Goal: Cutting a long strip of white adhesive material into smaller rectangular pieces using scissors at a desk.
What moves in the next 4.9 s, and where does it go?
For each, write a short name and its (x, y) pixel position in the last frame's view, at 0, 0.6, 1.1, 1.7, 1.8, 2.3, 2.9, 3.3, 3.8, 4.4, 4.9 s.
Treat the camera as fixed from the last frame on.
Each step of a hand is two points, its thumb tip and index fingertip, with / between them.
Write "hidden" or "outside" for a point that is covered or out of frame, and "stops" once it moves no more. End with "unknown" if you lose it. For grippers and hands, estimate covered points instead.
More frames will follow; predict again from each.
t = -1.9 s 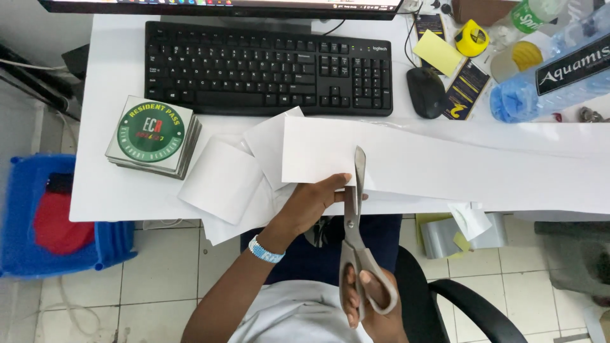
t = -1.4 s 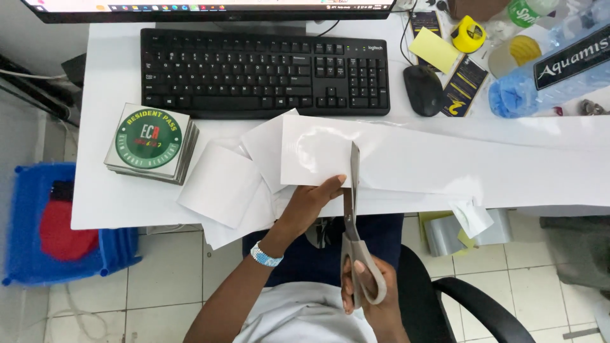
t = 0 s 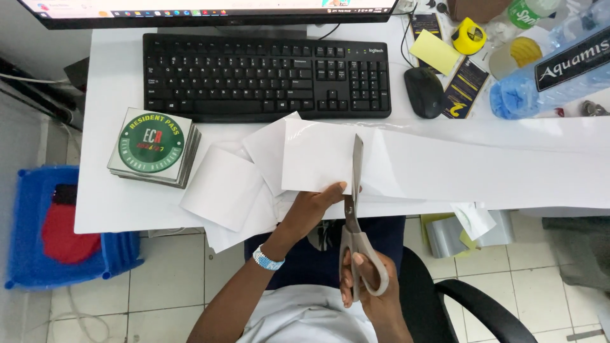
grey-handled scissors: (354, 227) (354, 226) (353, 226) (354, 214) (354, 212) (361, 211) (397, 264) (391, 253) (386, 246) stops
long white adhesive strip: (448, 171) (449, 170) (450, 171) (459, 172) (485, 174) (490, 176) (498, 168) (482, 166) (479, 167) stops
white adhesive square: hidden hidden hidden hidden (317, 160) (289, 163) (290, 153) stops
left hand: (345, 184)/(360, 190) (345, 184)/(359, 191) (343, 184)/(355, 187) (346, 185)/(359, 189) (344, 184)/(361, 185) (321, 166)/(344, 168) (359, 168)/(362, 160) (335, 166)/(336, 153) stops
right hand: (354, 254)/(345, 265) (352, 254)/(347, 265) (351, 254)/(347, 264) (354, 238)/(346, 250) (355, 239)/(346, 251) (361, 246)/(354, 251) (411, 305)/(403, 312) (400, 285)/(390, 296) (397, 279)/(380, 287) stops

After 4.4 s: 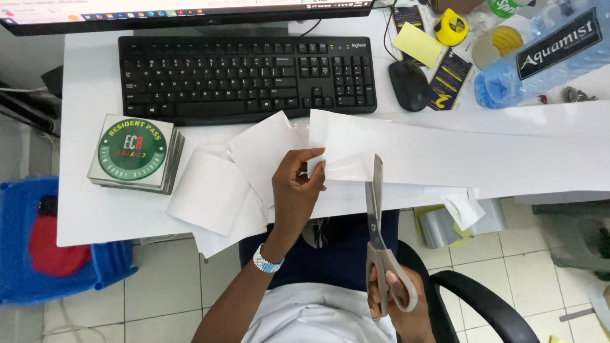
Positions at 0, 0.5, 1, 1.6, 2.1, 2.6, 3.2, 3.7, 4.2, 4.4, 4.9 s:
left hand: (323, 165)/(323, 151) (323, 165)/(324, 150) (324, 165)/(325, 151) (323, 164)/(324, 151) (323, 163)/(324, 150) (322, 163)/(319, 147) (372, 172)/(370, 179) (371, 174)/(372, 185) (372, 176)/(370, 180) (372, 177)/(370, 179) (372, 179)/(363, 179)

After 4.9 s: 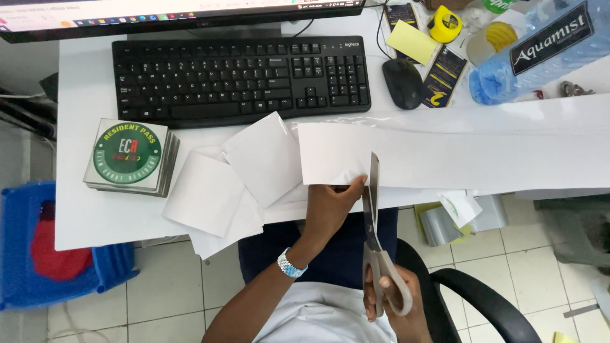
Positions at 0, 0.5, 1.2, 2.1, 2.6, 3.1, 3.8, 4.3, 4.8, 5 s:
grey-handled scissors: (373, 240) (370, 242) (369, 241) (371, 238) (368, 234) (367, 233) (366, 235) (365, 235) (367, 223) (367, 218)
left hand: (364, 178)/(355, 178) (364, 177)/(353, 160) (364, 175)/(356, 159) (361, 180)/(373, 182) (359, 180)/(373, 189) (359, 180)/(370, 184) (355, 179)/(373, 182) (353, 182)/(371, 180) (357, 183)/(372, 178) (357, 183)/(370, 183)
right hand: (376, 274)/(366, 280) (372, 273)/(363, 282) (373, 276)/(362, 284) (377, 270)/(367, 282) (373, 267)/(362, 275) (372, 266)/(361, 275) (366, 271)/(362, 277) (366, 270)/(362, 276) (372, 254)/(359, 266) (373, 246)/(360, 258)

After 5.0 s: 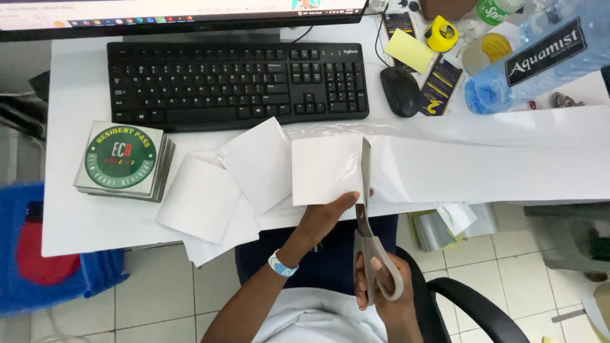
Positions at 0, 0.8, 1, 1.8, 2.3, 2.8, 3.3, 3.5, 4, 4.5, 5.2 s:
grey-handled scissors: (365, 227) (364, 228) (365, 228) (364, 223) (382, 223) (398, 279) (392, 251) stops
long white adhesive strip: (453, 172) (451, 171) (452, 172) (480, 173) (490, 169) (501, 169) (499, 166) (500, 167) (499, 168) stops
white adhesive square: hidden hidden hidden (324, 173) (286, 165) stops
left hand: (357, 192)/(369, 191) (355, 193)/(373, 192) (354, 192)/(372, 192) (355, 195)/(369, 188) (339, 178)/(352, 163) (348, 163)/(350, 158) (345, 163)/(345, 156) stops
right hand: (371, 255)/(357, 267) (365, 260)/(361, 271) (365, 260)/(362, 270) (362, 255)/(362, 265) (387, 264)/(378, 271) (426, 325)/(411, 327) (403, 285)/(390, 295) (402, 284)/(388, 293) (402, 280)/(386, 289) stops

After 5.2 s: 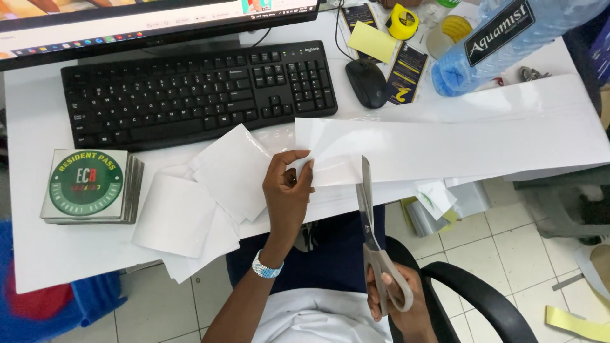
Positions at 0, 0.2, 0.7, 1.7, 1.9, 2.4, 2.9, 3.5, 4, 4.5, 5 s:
grey-handled scissors: (371, 239) (371, 239) (371, 238) (348, 243) (334, 251) (321, 258) (319, 259) (323, 259) (323, 261) (318, 261) (324, 264)
long white adhesive strip: (452, 150) (452, 150) (451, 149) (427, 145) (404, 151) (394, 158) stops
left hand: (310, 163)/(308, 155) (311, 163)/(309, 156) (310, 163)/(307, 155) (323, 176)/(327, 181) (302, 183)/(296, 170) (298, 188)/(292, 179) (298, 188)/(294, 181) (299, 190)/(296, 189) (298, 190)/(291, 183) (299, 191)/(292, 182) (300, 190)/(292, 173)
right hand: (383, 272)/(369, 280) (381, 273)/(368, 281) (385, 271)/(370, 279) (358, 278)/(352, 287) (345, 286)/(342, 293) (329, 290)/(320, 301) (325, 293)/(316, 302) (327, 298)/(325, 301) (324, 298)/(324, 302) (320, 298)/(318, 304) (327, 304)/(327, 307)

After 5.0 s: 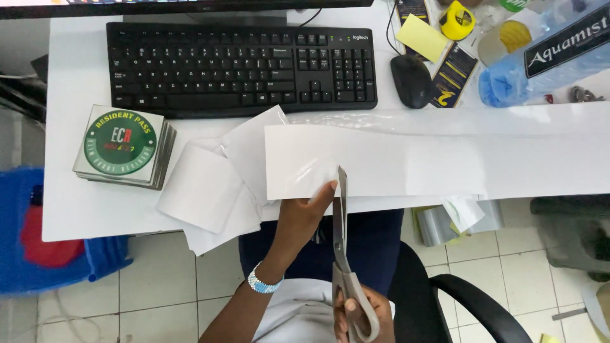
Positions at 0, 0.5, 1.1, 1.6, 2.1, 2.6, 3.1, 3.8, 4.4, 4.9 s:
grey-handled scissors: (341, 260) (343, 258) (346, 243) (350, 230) stops
left hand: (335, 183)/(326, 164) (338, 182)/(345, 183) (339, 184)/(355, 196) (344, 191)/(347, 191) (342, 199)/(354, 195) (340, 191)/(354, 196) (340, 190)/(356, 199) (339, 187)/(357, 200) (340, 187)/(358, 198) (342, 190)/(354, 187)
right hand: (340, 301)/(339, 303) (350, 296)/(341, 301) (354, 279)/(339, 284) (366, 265)/(337, 267) (362, 263)/(340, 268) (360, 263)/(341, 270) (360, 262)/(344, 272) (356, 263)/(344, 270) stops

